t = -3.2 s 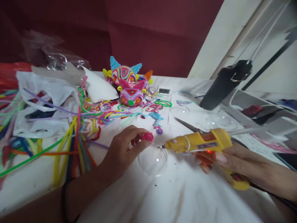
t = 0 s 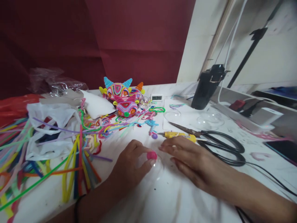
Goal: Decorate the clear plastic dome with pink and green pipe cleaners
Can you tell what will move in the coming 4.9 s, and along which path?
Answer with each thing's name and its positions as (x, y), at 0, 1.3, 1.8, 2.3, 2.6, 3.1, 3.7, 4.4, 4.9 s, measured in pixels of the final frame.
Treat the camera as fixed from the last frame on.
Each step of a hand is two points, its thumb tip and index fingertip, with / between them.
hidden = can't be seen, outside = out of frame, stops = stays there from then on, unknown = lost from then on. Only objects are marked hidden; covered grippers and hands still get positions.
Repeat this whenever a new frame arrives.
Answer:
pink pipe cleaner coil: (152, 155) (152, 159) (153, 156) (154, 156) (155, 160) (156, 161) (156, 163) (151, 165) (150, 166)
clear plastic dome: (151, 166) (150, 171) (152, 167) (153, 166) (154, 169) (155, 171) (155, 173) (153, 176) (151, 177)
left hand: (151, 159)/(153, 155) (149, 158)/(153, 159) (150, 157)/(154, 159) (149, 159)/(157, 159) (149, 165)/(158, 163) (154, 171)/(160, 165) (158, 166)/(155, 164) (154, 169)/(153, 157) (153, 170)/(153, 160)
right hand: (175, 159)/(158, 154) (163, 168)/(149, 158) (165, 162)/(159, 163) (165, 168)/(155, 162) (168, 170)/(160, 173) (168, 172)/(163, 172) (167, 175)/(160, 170) (172, 177)/(159, 174) (173, 177)/(155, 169)

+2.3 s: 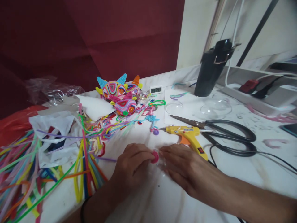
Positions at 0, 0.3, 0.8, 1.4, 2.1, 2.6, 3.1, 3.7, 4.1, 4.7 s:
yellow hot glue gun: (187, 134) (187, 134) (187, 134) (187, 134) (187, 134) (187, 134) (187, 134) (187, 135) (183, 133) (198, 119)
pink pipe cleaner coil: (155, 157) (156, 160) (157, 161) (156, 163) (152, 166) (151, 167) (150, 167) (149, 166) stops
clear plastic dome: (154, 166) (156, 169) (157, 171) (157, 173) (154, 177) (152, 177) (151, 178) (148, 175) stops
left hand: (150, 159)/(157, 159) (150, 166)/(158, 164) (155, 171)/(160, 166) (158, 167)/(155, 165) (154, 170)/(153, 157) (154, 171)/(154, 160) (153, 171)/(154, 166) (151, 167)/(154, 166) (150, 165)/(153, 164) (149, 164)/(152, 164)
right hand: (166, 167)/(156, 161) (169, 170)/(162, 172) (170, 170)/(165, 170) (169, 173)/(162, 169) (174, 176)/(160, 174) (174, 176)/(156, 170) (177, 167)/(165, 163) (203, 160)/(199, 162) (189, 146)/(194, 137) (201, 130)/(204, 123)

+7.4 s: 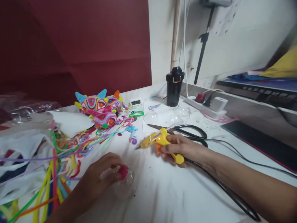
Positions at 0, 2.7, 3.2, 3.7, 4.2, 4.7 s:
yellow hot glue gun: (161, 140) (160, 146) stops
pink pipe cleaner coil: (123, 172) (120, 175) (123, 176) (122, 177) stops
clear plastic dome: (123, 183) (118, 187) (122, 189) (122, 190) (121, 189) (119, 190)
left hand: (122, 173)/(123, 170) (121, 177)/(124, 174) (124, 179)/(124, 173) (124, 178)/(125, 173) stops

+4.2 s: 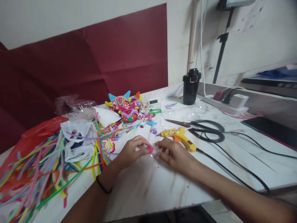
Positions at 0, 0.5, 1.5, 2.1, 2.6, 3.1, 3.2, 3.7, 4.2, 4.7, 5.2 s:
left hand: (152, 150)/(152, 149) (151, 151)/(152, 149) (150, 151)/(152, 149) (150, 149)/(152, 148) (151, 149)/(151, 149) (151, 148)/(153, 149) (151, 148)/(152, 150) (150, 150)/(152, 150) (149, 152)/(153, 149) (148, 155)/(152, 152) (145, 155)/(153, 151)
right hand: (159, 154)/(154, 148) (153, 161)/(150, 150) (150, 166)/(151, 142) (150, 163)/(149, 148) (151, 162)/(149, 149) (153, 159)/(149, 149) (152, 159)/(149, 149) (150, 161)/(149, 151) (151, 163)/(149, 151) (151, 159)/(150, 151) (183, 139)/(186, 141)

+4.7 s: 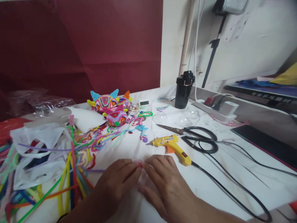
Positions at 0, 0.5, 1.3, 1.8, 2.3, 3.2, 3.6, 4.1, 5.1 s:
yellow hot glue gun: (171, 144) (169, 142) (172, 140) (181, 152) (181, 156) (179, 159) (179, 159) (177, 160) (175, 159)
left hand: (136, 181)/(142, 173) (133, 180)/(143, 171) (134, 182)/(142, 172) (134, 180)/(141, 170) (133, 182)/(141, 173) (131, 183)/(141, 173) (130, 183)/(141, 172) (126, 185)/(141, 170) (128, 186)/(141, 175)
right hand: (140, 185)/(140, 171) (176, 150)/(180, 152) (176, 149)/(177, 152) (181, 162)/(186, 167) (176, 169)/(187, 175) (174, 168)/(186, 179) (173, 169)/(184, 176) (172, 169)/(180, 176) (172, 167)/(166, 171)

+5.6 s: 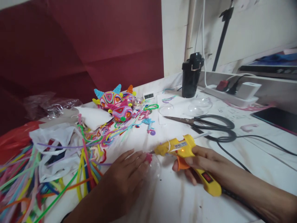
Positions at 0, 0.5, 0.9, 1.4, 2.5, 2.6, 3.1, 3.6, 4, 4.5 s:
yellow hot glue gun: (185, 151) (185, 151) (186, 151) (188, 153) (182, 151) (181, 151) (170, 152) (170, 144) stops
right hand: (181, 157)/(178, 169) (180, 155)/(177, 167) (182, 156)/(179, 170) (184, 158)/(184, 176) unknown

